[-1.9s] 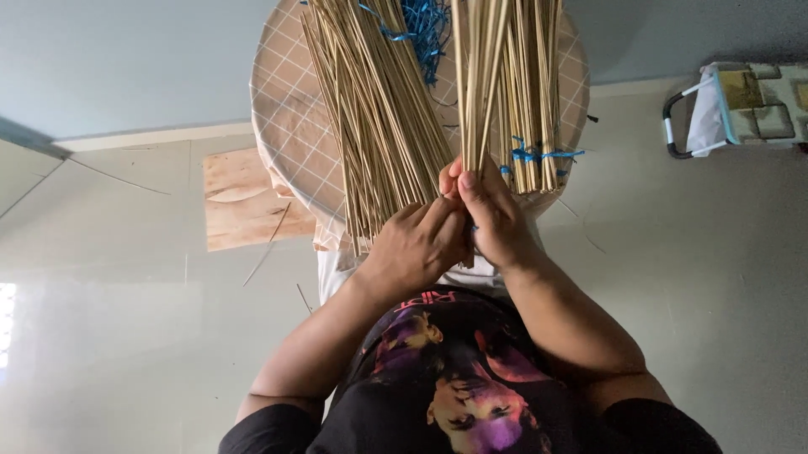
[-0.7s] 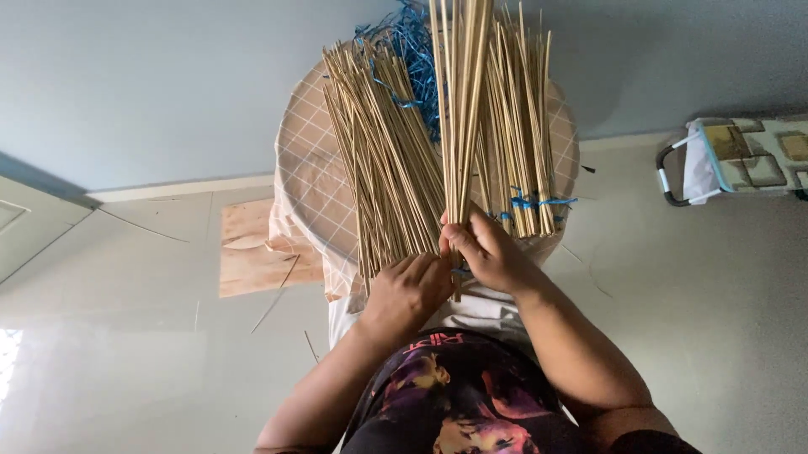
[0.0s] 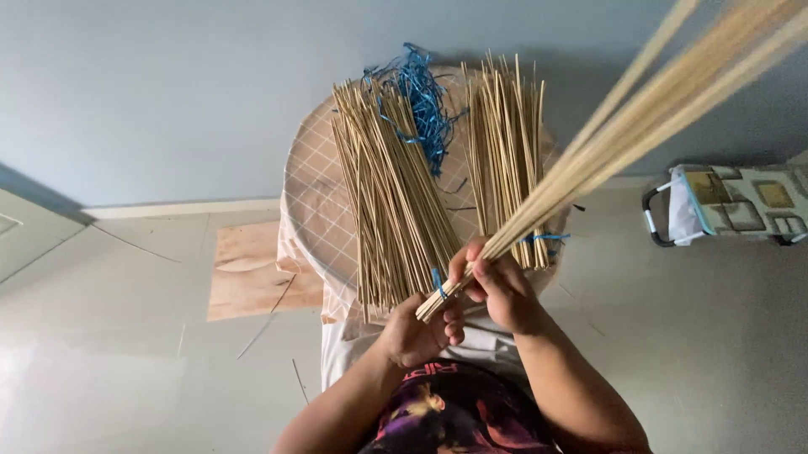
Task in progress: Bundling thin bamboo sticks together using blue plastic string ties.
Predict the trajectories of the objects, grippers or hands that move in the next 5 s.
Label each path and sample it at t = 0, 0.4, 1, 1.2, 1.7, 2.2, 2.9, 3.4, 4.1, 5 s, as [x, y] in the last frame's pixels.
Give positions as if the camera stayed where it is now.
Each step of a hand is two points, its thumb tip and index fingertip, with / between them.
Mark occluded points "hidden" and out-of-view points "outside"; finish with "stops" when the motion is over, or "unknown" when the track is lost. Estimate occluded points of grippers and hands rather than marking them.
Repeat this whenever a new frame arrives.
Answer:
bundle of bamboo sticks: [606, 151] [618, 206] [537, 126] [429, 147] [414, 163] [414, 170] hidden hidden hidden hidden
blue plastic string tie: [438, 284] [442, 273] [347, 272] [336, 277] [340, 282] [346, 223] hidden hidden hidden hidden
bundle of bamboo sticks: hidden hidden hidden hidden hidden [488, 155] [488, 155] [486, 146] [471, 180] [507, 186]
blue plastic string tie: [501, 237] [501, 237] [501, 237] [501, 237] [501, 237] [501, 237] [501, 237] [493, 250] [481, 270] [470, 278]
left hand: [427, 300]/[442, 305] [409, 289]/[412, 291] [357, 285]/[355, 284] [343, 291]/[342, 286] [344, 293]/[345, 286] [356, 236]/[371, 233] [394, 80]/[399, 74] [412, 237]/[407, 231] [497, 279]/[487, 255] [468, 293]/[463, 264]
right hand: [482, 261]/[471, 258] [505, 252]/[500, 246] [484, 204]/[479, 225] [451, 215]/[464, 237] [452, 219]/[466, 229] [442, 221]/[454, 200] [508, 239]/[509, 219] [474, 232]/[477, 211] [483, 255]/[488, 226] [482, 244]/[471, 238]

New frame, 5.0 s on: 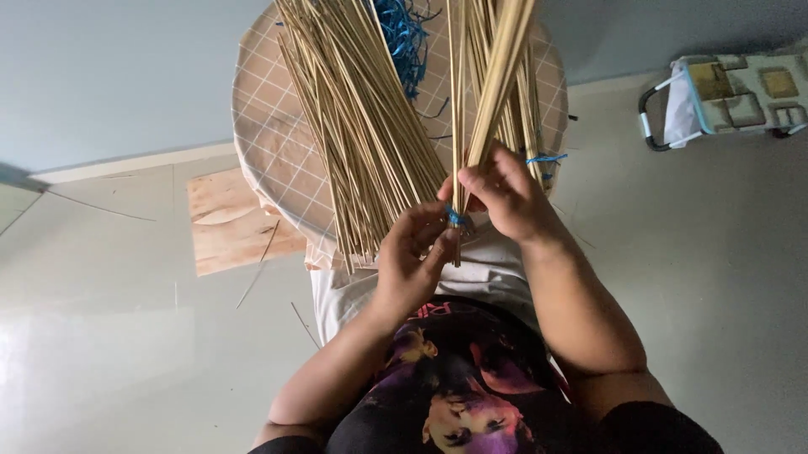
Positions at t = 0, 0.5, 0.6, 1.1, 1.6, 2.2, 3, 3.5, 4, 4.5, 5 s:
bundle of bamboo sticks: [486, 107] [486, 110] [480, 109] [521, 104] [408, 78] [377, 112] [389, 98] hidden hidden hidden hidden
blue plastic string tie: [454, 218] [458, 228] [462, 233] [439, 248] [296, 239] [310, 244] [328, 178] [354, 91] outside hidden hidden
left hand: [452, 235]/[444, 204] [455, 235]/[454, 231] [448, 235]/[448, 233] [426, 224]/[431, 227] [292, 239]/[293, 233] [309, 253]/[310, 247] [320, 190]/[321, 186] [339, 103]/[343, 108] outside [478, 188]/[471, 159] [410, 171]/[414, 144]
right hand: [461, 179]/[449, 174] [450, 197]/[444, 192] [446, 199]/[441, 179] [461, 203]/[457, 177] [421, 158]/[419, 149] [415, 177]/[422, 161] [445, 182]/[442, 172] [478, 189]/[469, 183] [504, 204]/[497, 192] [514, 156]/[514, 144] [473, 177]/[467, 176]

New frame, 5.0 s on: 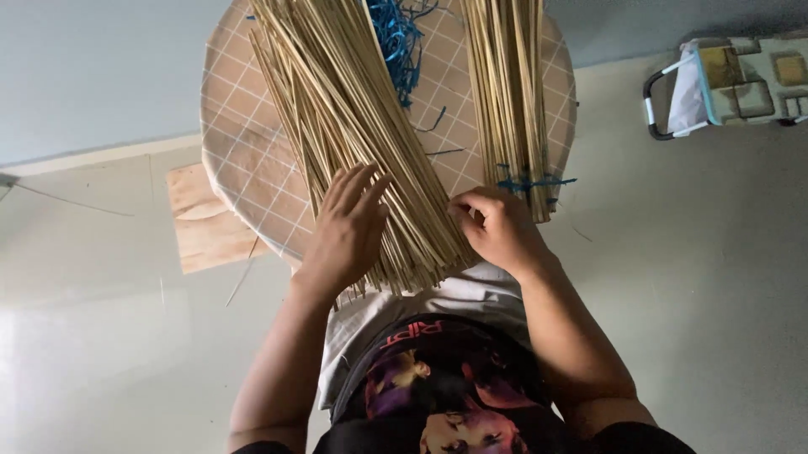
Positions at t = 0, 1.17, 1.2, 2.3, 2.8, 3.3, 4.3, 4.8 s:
bundle of bamboo sticks: hidden hidden hidden [508, 96] [508, 96] [515, 75] [438, 126] [486, 135]
blue plastic string tie: [543, 183] [543, 183] [543, 183] [543, 183] [543, 183] [518, 200] [453, 245] [425, 256]
left hand: [387, 206]/[392, 175] [370, 259]/[363, 230] [369, 257]/[360, 227] [316, 228]/[318, 227] [366, 229]/[364, 220] [338, 252]/[333, 244] [442, 281]/[414, 217] [423, 268]/[433, 242]
right hand: [457, 206]/[450, 205] [466, 222]/[461, 221] [470, 224]/[463, 221] [627, 214]/[630, 210] [563, 225]/[564, 219] [505, 175]/[515, 175] [458, 218]/[470, 165] [449, 216]/[446, 184]

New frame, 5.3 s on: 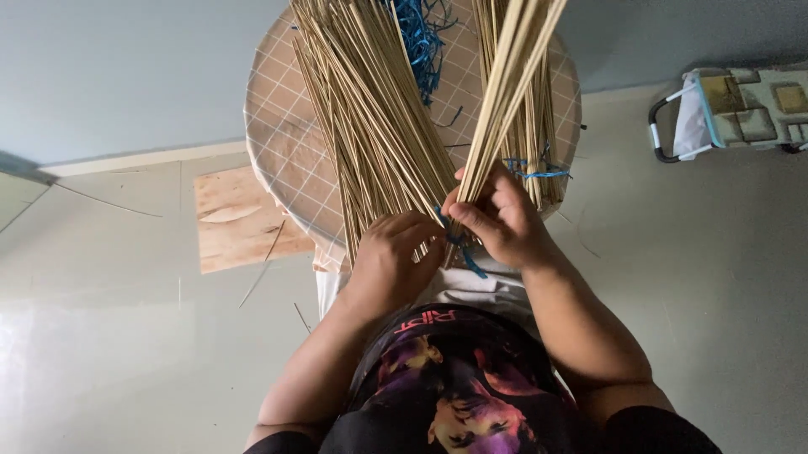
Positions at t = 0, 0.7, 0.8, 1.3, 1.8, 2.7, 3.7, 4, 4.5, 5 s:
bundle of bamboo sticks: [499, 113] [555, 90] [488, 98] [400, 117] [392, 119] hidden hidden hidden hidden hidden
blue plastic string tie: [460, 246] [359, 243] [352, 248] [342, 253] [342, 252] [462, 121] hidden hidden hidden hidden
bundle of bamboo sticks: hidden hidden hidden hidden hidden [525, 66] [535, 91] [533, 87] [539, 66] [548, 118]
blue plastic string tie: hidden hidden hidden hidden hidden hidden [527, 182] [510, 189] [477, 201] [457, 223]
left hand: [439, 239]/[442, 237] [377, 256]/[375, 252] [354, 256]/[357, 251] [342, 262]/[345, 257] [343, 260]/[346, 255] [340, 194]/[340, 186] [310, 207]/[312, 199] [320, 203]/[321, 196] [448, 237]/[436, 210] [460, 238]/[443, 219]
right hand: [452, 210]/[455, 178] [503, 191]/[498, 170] [479, 180]/[470, 173] [429, 187]/[420, 173] [417, 196]/[425, 159] [450, 72]/[448, 71] [535, 168]/[539, 159] [526, 177]/[537, 176] [478, 203]/[488, 178] [485, 191]/[478, 174]

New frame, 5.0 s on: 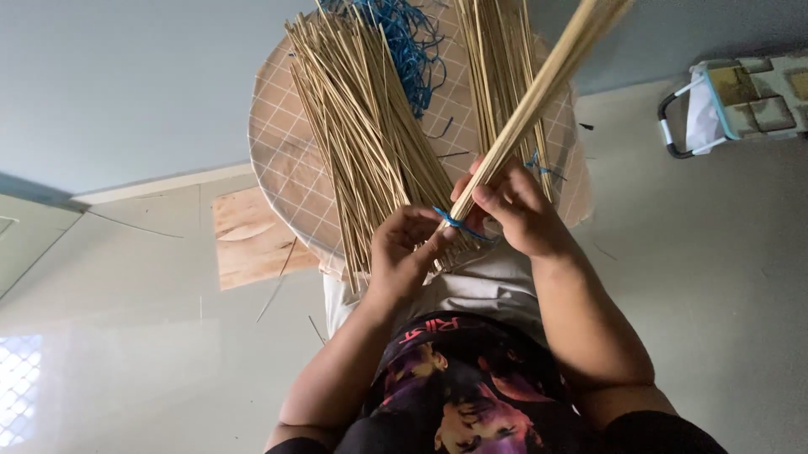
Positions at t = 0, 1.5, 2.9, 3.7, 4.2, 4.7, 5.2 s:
bundle of bamboo sticks: [530, 113] [563, 93] [389, 159] [403, 118] hidden hidden hidden
blue plastic string tie: [452, 222] [276, 237] [312, 225] [311, 235] [368, 235] [432, 22] hidden
left hand: [456, 237]/[440, 219] [289, 242]/[292, 236] [303, 234]/[306, 233] [301, 242]/[303, 241] [390, 244]/[390, 244] [340, 229]/[347, 221] [303, 224]/[323, 214]
right hand: [477, 189]/[470, 173] [496, 210]/[492, 206] [423, 241]/[418, 228] [460, 191]/[445, 179] [400, 262]/[381, 230] [427, 56]/[426, 34] [502, 107]/[516, 123]

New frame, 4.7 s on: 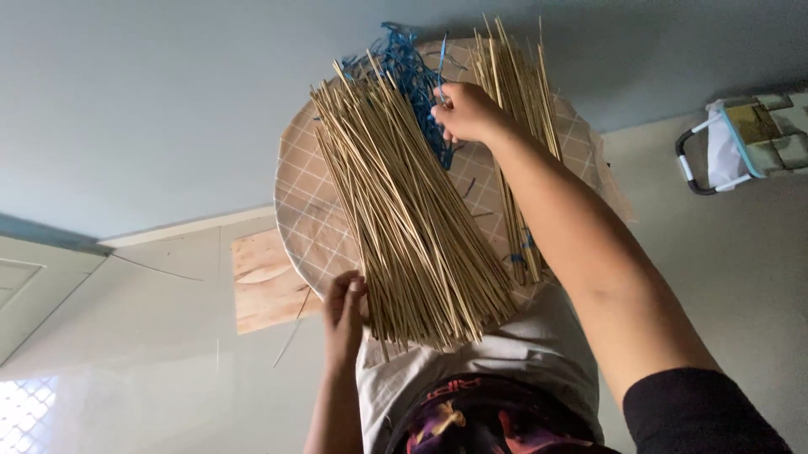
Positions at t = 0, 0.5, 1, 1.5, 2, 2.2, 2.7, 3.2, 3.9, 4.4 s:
bundle of bamboo sticks: [506, 157] [506, 157] [501, 160] [499, 164] [501, 200] [503, 203] [476, 202] [473, 219] [605, 235] [594, 224]
blue plastic string tie: [523, 235] [523, 235] [515, 244] [503, 285] [468, 335] [466, 341] [468, 351] [470, 361] [455, 354] [467, 363]
left hand: [357, 284]/[363, 275] [320, 280]/[339, 268] [330, 278]/[345, 267] [453, 317]/[429, 290] [483, 325]/[478, 311] [478, 326]/[474, 325] [465, 328]/[460, 324] [460, 345]/[462, 341] [446, 331]/[449, 327] [466, 344]/[460, 329]
right hand: [438, 113]/[436, 92] [514, 160]/[529, 174] [502, 219]/[518, 208] [478, 238]/[486, 204] [479, 274]/[464, 237] [478, 278]/[466, 242] [454, 291]/[445, 262] [460, 300]/[461, 264] [496, 328]/[493, 299] [509, 295]/[508, 273]

